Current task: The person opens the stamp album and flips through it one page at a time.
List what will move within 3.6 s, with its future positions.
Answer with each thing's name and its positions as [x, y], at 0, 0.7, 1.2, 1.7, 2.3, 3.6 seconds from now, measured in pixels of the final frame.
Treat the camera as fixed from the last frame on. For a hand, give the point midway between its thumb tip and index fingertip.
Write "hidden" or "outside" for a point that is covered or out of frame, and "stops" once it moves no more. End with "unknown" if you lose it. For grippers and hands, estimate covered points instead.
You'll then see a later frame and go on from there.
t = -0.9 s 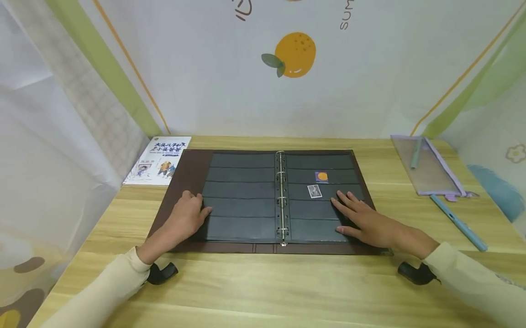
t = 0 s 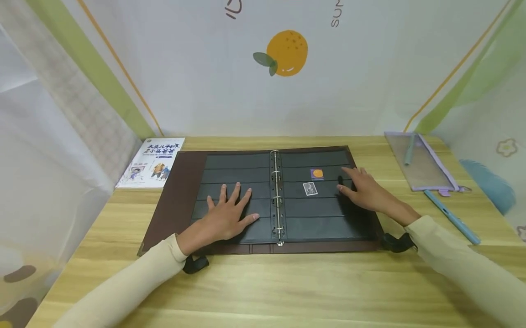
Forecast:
black album page with two stamps: [322, 194] [321, 191] [323, 192] [320, 177] [305, 168] [249, 176]
right hand: [340, 178] [352, 162] [361, 171] [350, 144] [323, 125] [313, 203]

